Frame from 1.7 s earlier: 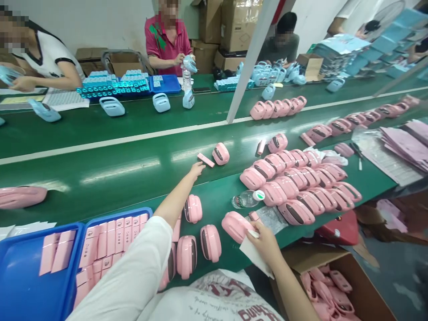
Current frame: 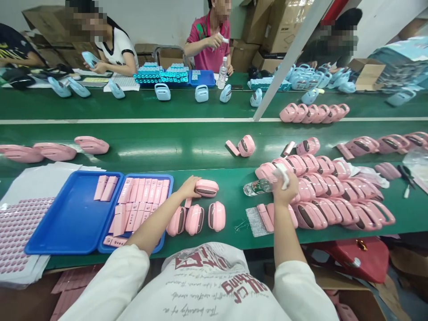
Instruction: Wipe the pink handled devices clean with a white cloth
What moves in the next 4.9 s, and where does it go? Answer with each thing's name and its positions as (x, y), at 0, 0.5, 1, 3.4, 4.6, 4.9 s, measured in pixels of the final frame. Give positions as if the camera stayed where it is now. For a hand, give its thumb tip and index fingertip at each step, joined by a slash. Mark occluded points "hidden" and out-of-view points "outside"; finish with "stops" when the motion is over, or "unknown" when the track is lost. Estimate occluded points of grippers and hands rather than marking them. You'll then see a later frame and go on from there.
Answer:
white cloth: (283, 174) (323, 192) (306, 178) (210, 193) (216, 187) (227, 189)
clear plastic bottle: (259, 186) (295, 195) (268, 189) (259, 187) stops
pink handled speaker: (206, 188) (211, 184) (194, 189) (191, 206) (225, 221) (217, 212)
left hand: (200, 198)/(202, 181) (207, 194)/(206, 178) (189, 200)/(195, 181) (198, 229)/(189, 202) (216, 230)/(220, 213) (215, 227)/(206, 203)
right hand: (280, 179)/(283, 175) (316, 189)/(300, 179) (300, 181)/(303, 179) (205, 233)/(194, 215) (236, 188)/(215, 195) (216, 198)/(214, 194)

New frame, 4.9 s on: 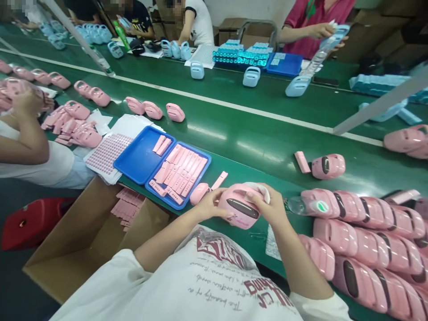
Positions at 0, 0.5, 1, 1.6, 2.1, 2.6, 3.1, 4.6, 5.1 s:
white cloth: (261, 190) (270, 145) (241, 147) (249, 178) (246, 180) (255, 179) (245, 174) hidden hidden
pink handled speaker: (240, 206) (257, 149) (265, 149) stops
pink stick microphone: hidden hidden (184, 184) (221, 187) (230, 200) (229, 185) (238, 180) (237, 147) (237, 147)
pink stick microphone: hidden hidden hidden hidden hidden hidden hidden (185, 155) (207, 169)
left hand: (233, 217)/(232, 192) (166, 178)/(162, 175) (180, 167)/(191, 173) (225, 185)/(228, 198) (229, 179)/(246, 191) (232, 177)/(236, 186) (238, 178)/(238, 182) (189, 159)/(183, 150) (211, 176)/(208, 157)
right hand: (246, 193)/(245, 188) (259, 144)/(262, 148) (245, 149)/(242, 151) (268, 178)/(251, 172) (237, 205)/(233, 186) (263, 184)/(253, 173) (240, 185)/(235, 177) unknown

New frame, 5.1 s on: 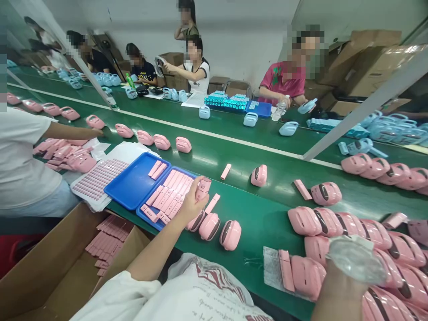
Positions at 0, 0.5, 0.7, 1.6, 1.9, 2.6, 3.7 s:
white cloth: hidden (347, 233) (299, 213) (247, 203) (247, 210) (251, 225) (325, 286)
clear plastic bottle: hidden (301, 232) (283, 226) (290, 223) stops
pink stick microphone: (202, 190) (206, 203) (215, 212) (237, 228) (237, 220) (248, 221) (237, 210)
left hand: (206, 196)/(203, 178) (212, 200)/(210, 197) (217, 200)/(222, 200) (221, 196)/(245, 210) (240, 210)/(237, 213) (251, 211)/(244, 218) (242, 208)/(235, 204)

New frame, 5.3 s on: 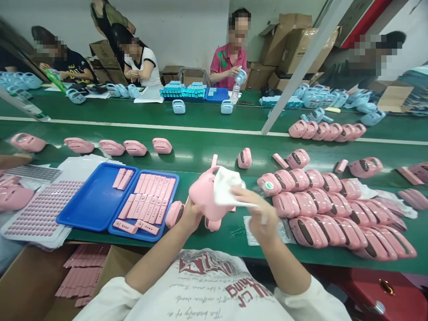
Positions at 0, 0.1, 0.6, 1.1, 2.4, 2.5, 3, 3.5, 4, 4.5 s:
white cloth: (229, 187) (311, 224) (254, 188) (225, 176) (204, 196) (207, 187) (230, 169) (222, 152) (203, 187) (202, 179)
pink handled speaker: (209, 194) (205, 189) (198, 189) (204, 192) (203, 185) (197, 186) (188, 181) (181, 177) (190, 185) (189, 194)
pink stick microphone: (214, 160) (214, 160) (214, 160) (214, 160) (214, 160) (214, 160) (223, 154) (249, 160) stops
left hand: (204, 201)/(207, 184) (189, 191)/(204, 183) (201, 188)/(216, 186) (202, 187)/(220, 193) (199, 180)/(198, 181) (194, 177)/(193, 177) unknown
right hand: (262, 203)/(243, 192) (287, 194)/(269, 192) (255, 174)/(254, 185) (223, 201)/(217, 175) (199, 202)/(197, 199) (206, 186)/(204, 189) (216, 159)/(222, 160) (221, 146)/(221, 149) (200, 193)/(194, 180) (196, 198)/(189, 183)

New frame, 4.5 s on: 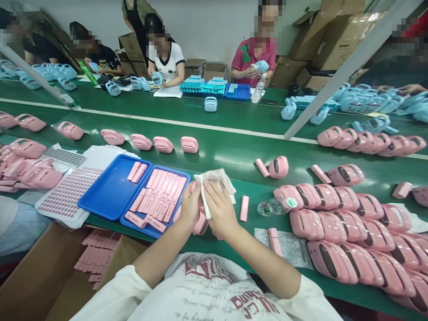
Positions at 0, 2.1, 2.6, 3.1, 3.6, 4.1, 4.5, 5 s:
white cloth: (215, 185) (288, 199) (338, 216) (313, 207) (291, 199) (246, 194) (243, 208) (266, 207)
clear plastic bottle: (274, 207) (274, 207) (283, 208) (280, 208) (277, 207) (282, 207) stops
pink handled speaker: (201, 201) (234, 155) stops
pink handled speaker: (189, 144) (223, 188) (225, 192) (223, 189) (237, 192) (235, 206) (230, 205) (239, 192)
left hand: (200, 181)/(203, 184) (222, 183)/(225, 184) (225, 195)/(227, 182) (222, 193)/(222, 178) (231, 187)/(235, 176) (239, 189)/(241, 191) (235, 191)/(238, 194) (223, 174)/(237, 167)
right hand: (208, 205)/(202, 188) (296, 209)/(292, 196) (337, 212)/(337, 206) unknown

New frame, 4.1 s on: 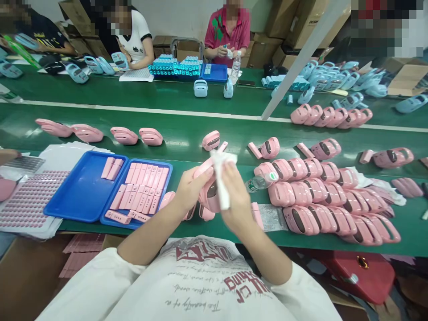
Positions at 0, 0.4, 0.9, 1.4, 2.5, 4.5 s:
white cloth: (221, 174) (219, 187) (243, 184) (212, 174) (212, 184) (231, 193)
pink handled speaker: (209, 185) (207, 185) (217, 173) (222, 162) (207, 163) (188, 140)
left hand: (214, 169)/(217, 172) (211, 172)/(215, 175) (198, 157)/(211, 148) (206, 165)/(212, 163) (206, 175)/(209, 168) (154, 200)/(151, 202)
right hand: (224, 191)/(219, 172) (215, 207)/(209, 185) (238, 184)/(230, 173) (210, 192)/(200, 179) (203, 204)/(209, 182) (233, 189)/(235, 189)

